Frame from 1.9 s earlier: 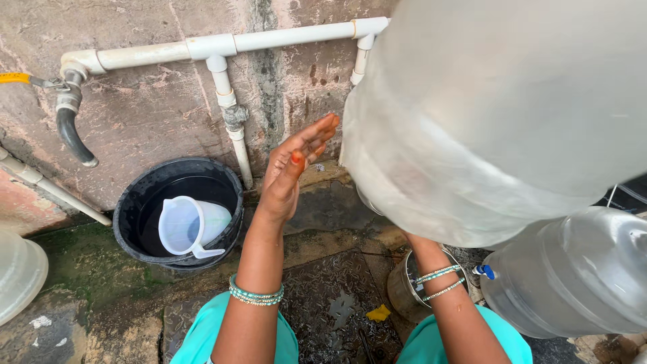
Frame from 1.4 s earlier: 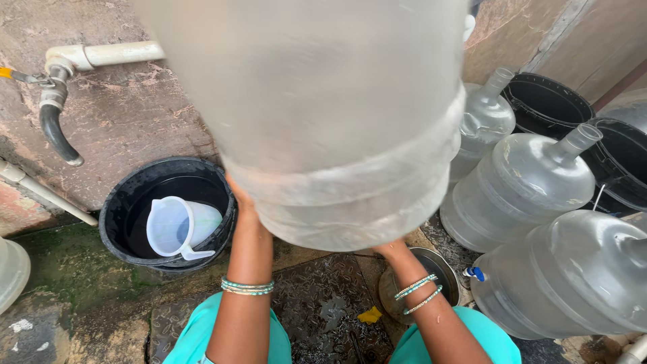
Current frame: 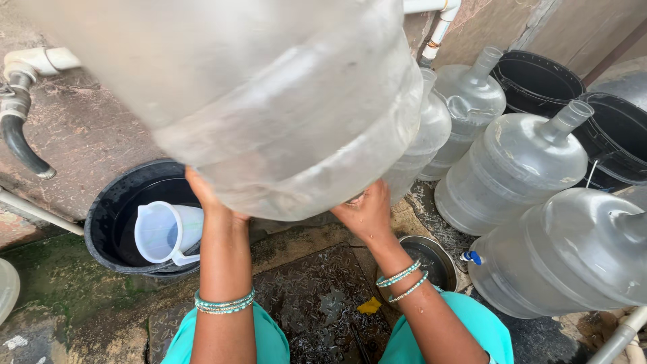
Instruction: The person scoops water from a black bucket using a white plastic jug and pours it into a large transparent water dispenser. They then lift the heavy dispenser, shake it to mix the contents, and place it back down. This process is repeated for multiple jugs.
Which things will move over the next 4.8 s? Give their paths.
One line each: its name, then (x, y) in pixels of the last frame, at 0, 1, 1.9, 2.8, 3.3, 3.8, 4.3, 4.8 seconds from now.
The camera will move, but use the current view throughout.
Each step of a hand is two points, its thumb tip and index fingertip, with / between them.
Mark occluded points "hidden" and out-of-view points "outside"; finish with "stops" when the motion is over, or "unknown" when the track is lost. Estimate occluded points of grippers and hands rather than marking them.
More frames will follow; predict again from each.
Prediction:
large transparent water jug: (263, 101) (250, 100) (427, 124) (487, 95) (239, 86) (486, 114) (431, 122) (252, 82)
left hand: (187, 136)/(224, 113) (187, 154)/(213, 124) (218, 127)/(248, 105) (316, 157)/(305, 99) (170, 159)/(175, 122) (244, 179)/(294, 105) (199, 137)/(239, 106) (187, 132)/(207, 112)
right hand: (329, 199)/(337, 181) (338, 207)/(346, 180) (348, 203)/(359, 178) (375, 180)/(382, 162) (332, 204)/(342, 181) (341, 204)/(351, 177) (341, 214)/(344, 185) (315, 206)/(327, 189)

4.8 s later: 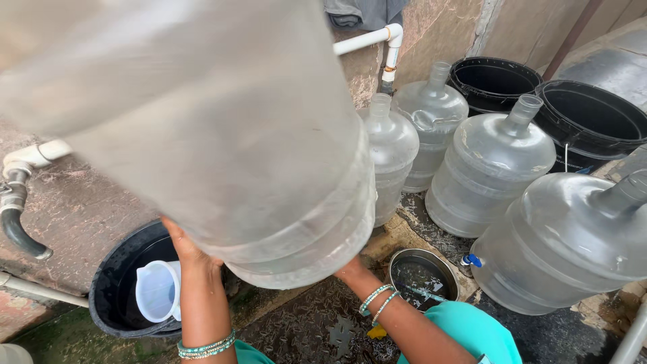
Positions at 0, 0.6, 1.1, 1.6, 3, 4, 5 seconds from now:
large transparent water jug: (222, 136) (307, 106) (284, 111) (333, 107) (287, 86) outside outside
left hand: (168, 192)/(187, 170) (290, 206)/(312, 205) (287, 198)/(310, 193) (296, 209)/(315, 205) (295, 208)/(309, 187) outside/(43, 319) outside
right hand: (301, 238)/(312, 220) (323, 210)/(324, 206) (307, 210)/(314, 198) (300, 216)/(315, 191) (302, 208)/(313, 194) outside outside

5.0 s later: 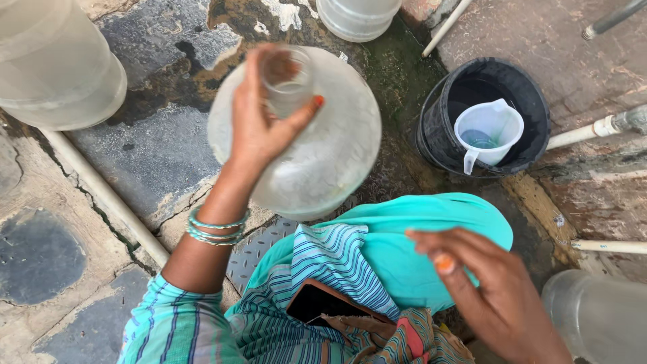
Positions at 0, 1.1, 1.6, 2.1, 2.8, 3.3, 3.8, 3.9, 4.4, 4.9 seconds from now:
large transparent water jug: (295, 136) (196, 139) hidden hidden hidden hidden hidden hidden hidden hidden
large transparent water jug: (598, 315) (598, 315) (598, 315) (598, 315) (598, 315) (598, 315) (633, 330) (613, 333) (518, 292) (508, 288)
right hand: (435, 256)/(413, 239) (327, 310)/(316, 302) unknown

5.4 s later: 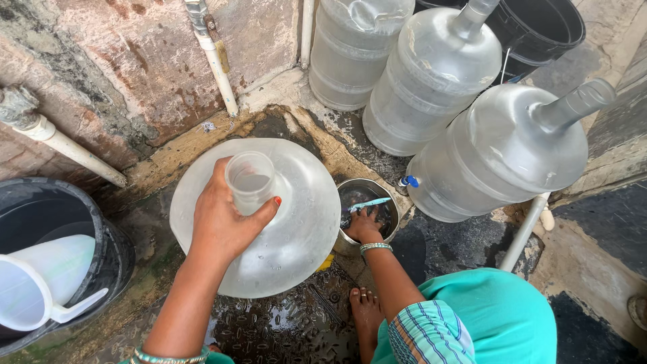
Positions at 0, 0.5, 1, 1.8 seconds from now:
left hand: (277, 203)/(245, 165) (270, 211)/(241, 176) (275, 211)/(243, 176) (273, 206)/(237, 176)
right hand: (332, 228)/(351, 208) (342, 235)/(354, 211) (338, 235)/(349, 218) (333, 226)/(339, 223)

